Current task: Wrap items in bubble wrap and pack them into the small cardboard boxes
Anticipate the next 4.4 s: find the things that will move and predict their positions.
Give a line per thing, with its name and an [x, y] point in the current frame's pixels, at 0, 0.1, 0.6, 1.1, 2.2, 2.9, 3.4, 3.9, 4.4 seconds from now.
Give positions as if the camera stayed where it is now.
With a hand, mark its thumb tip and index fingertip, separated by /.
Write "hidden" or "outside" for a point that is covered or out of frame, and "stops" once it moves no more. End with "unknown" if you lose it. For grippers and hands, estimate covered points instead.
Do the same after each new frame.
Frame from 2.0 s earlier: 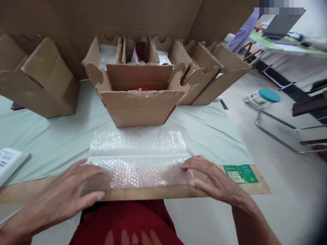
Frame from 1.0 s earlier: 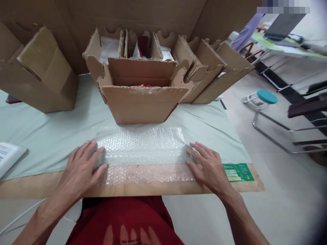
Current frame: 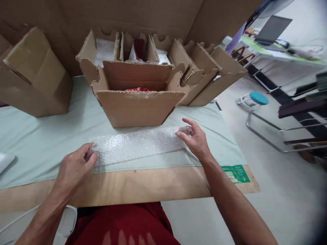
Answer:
clear bubble wrap sheet: [137, 146] [137, 145] [136, 149] [122, 164] [91, 149] [92, 147] [93, 147] [89, 149] [88, 145]
left hand: [95, 150]/[95, 146] [95, 149]/[94, 144] [91, 155]/[91, 143] [87, 131]/[77, 116] [82, 168]/[90, 151] [90, 176]/[93, 168] [86, 183]/[89, 173] [79, 174]/[85, 169] [83, 160]/[82, 152]
right hand: [176, 132]/[181, 121] [178, 134]/[183, 122] [175, 141]/[174, 133] [142, 190]/[144, 160] [110, 150]/[101, 147] [103, 155]/[102, 132] [108, 170]/[99, 165] [104, 164]/[96, 163] [104, 160]/[96, 158]

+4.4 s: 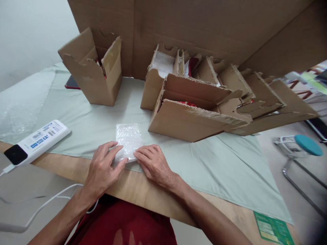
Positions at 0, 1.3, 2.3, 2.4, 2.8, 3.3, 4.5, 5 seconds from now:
clear bubble wrap sheet: [129, 142] [151, 170] [280, 102] [254, 105] [206, 114] [215, 115] stops
small cardboard box with red packets: [193, 110] [193, 110] [197, 114] [198, 114] [195, 111] [191, 114] [172, 116] [136, 130]
left hand: [123, 154]/[123, 146] [145, 166]/[140, 141] [161, 125]/[170, 122] [161, 125]/[170, 121] [164, 125]/[172, 114] [169, 117]/[167, 94] unknown
right hand: [139, 161]/[132, 157] [152, 174]/[148, 153] [290, 106]/[290, 102] [262, 105]/[259, 103] [208, 112]/[212, 113] [225, 132]/[221, 121] [211, 139]/[205, 123] [162, 178]/[174, 153]

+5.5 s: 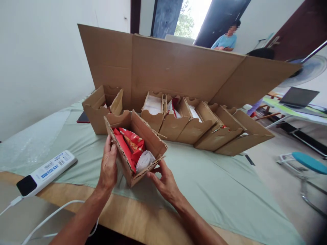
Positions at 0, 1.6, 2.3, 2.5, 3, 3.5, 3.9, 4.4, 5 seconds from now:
small cardboard box with red packets: [134, 147] hidden [129, 110] stops
small cardboard box with red and white packets: [102, 109] [102, 109] [102, 109] [102, 109] [103, 109] [99, 127] [150, 160] [160, 149] [164, 135]
right hand: [148, 171]/[149, 157] [139, 155]/[137, 147] [139, 154]/[136, 147] [139, 154]/[136, 148] [112, 122]/[109, 108] [110, 137]/[106, 141] [191, 156]/[187, 150] [177, 171]/[177, 161] [178, 164]/[177, 167]

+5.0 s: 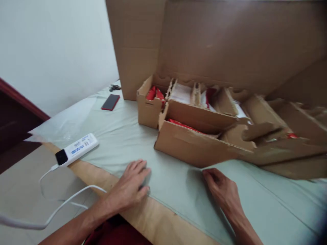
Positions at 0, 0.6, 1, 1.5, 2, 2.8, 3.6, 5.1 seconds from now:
clear bubble wrap sheet: hidden [48, 118] [56, 118] [37, 107] [128, 166] [186, 212] [182, 210] [193, 200]
left hand: [146, 185]/[151, 168] [153, 193]/[153, 172] unknown
right hand: [203, 171]/[200, 174] [94, 137]/[92, 140] [73, 129]/[72, 131] [73, 105]/[73, 109] [170, 180]/[171, 189] [219, 185]/[215, 173] [228, 244]/[214, 235] [238, 216]/[235, 207]

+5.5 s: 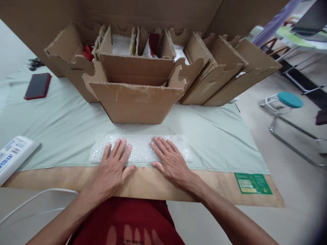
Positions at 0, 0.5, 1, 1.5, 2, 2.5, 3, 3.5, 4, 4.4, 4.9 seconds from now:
clear bubble wrap sheet: [141, 149] [140, 149] [143, 157] [132, 172] [108, 161] [89, 143] [91, 142] [96, 140] [100, 146] stops
left hand: [130, 163]/[130, 146] [100, 154]/[98, 145] [95, 153]/[93, 156] [83, 137]/[83, 129] [100, 164]/[106, 156] [94, 169]/[89, 152] [93, 160]/[93, 151] [97, 165]/[95, 154] [91, 162]/[93, 155] [91, 162]/[90, 153] [90, 147]/[90, 142]
right hand: [150, 161]/[148, 144] [179, 143]/[176, 136] [181, 154]/[182, 155] [170, 186]/[158, 167] [131, 182]/[125, 181] [101, 146]/[99, 140] [103, 149]/[105, 134] [119, 154]/[110, 154] [111, 149]/[110, 143] [109, 159]/[103, 158] [109, 155]/[103, 149]

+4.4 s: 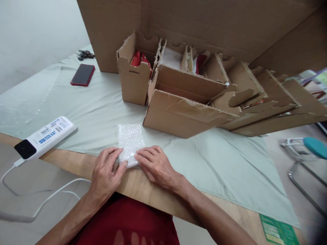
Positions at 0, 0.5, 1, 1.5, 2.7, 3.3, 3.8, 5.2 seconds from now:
small cardboard box with red and white packets: [188, 104] [188, 104] [188, 104] [188, 104] [190, 107] [190, 105] [188, 106] [179, 135]
clear bubble wrap sheet: [131, 144] [130, 145] [130, 149] [158, 164] [195, 82] [162, 102] [164, 103] [157, 142]
left hand: [123, 161]/[124, 151] [124, 146]/[123, 140] [130, 155]/[130, 144] [153, 168]/[159, 164] [154, 121]/[168, 118] [154, 118]/[167, 116] [155, 119]/[166, 118] [159, 153]/[155, 143]
right hand: [140, 163]/[133, 159] [139, 159]/[134, 151] [139, 157]/[134, 153] [163, 167]/[158, 156] [197, 87]/[195, 90] [160, 106]/[161, 109] [163, 107]/[161, 109] [208, 167]/[227, 130]

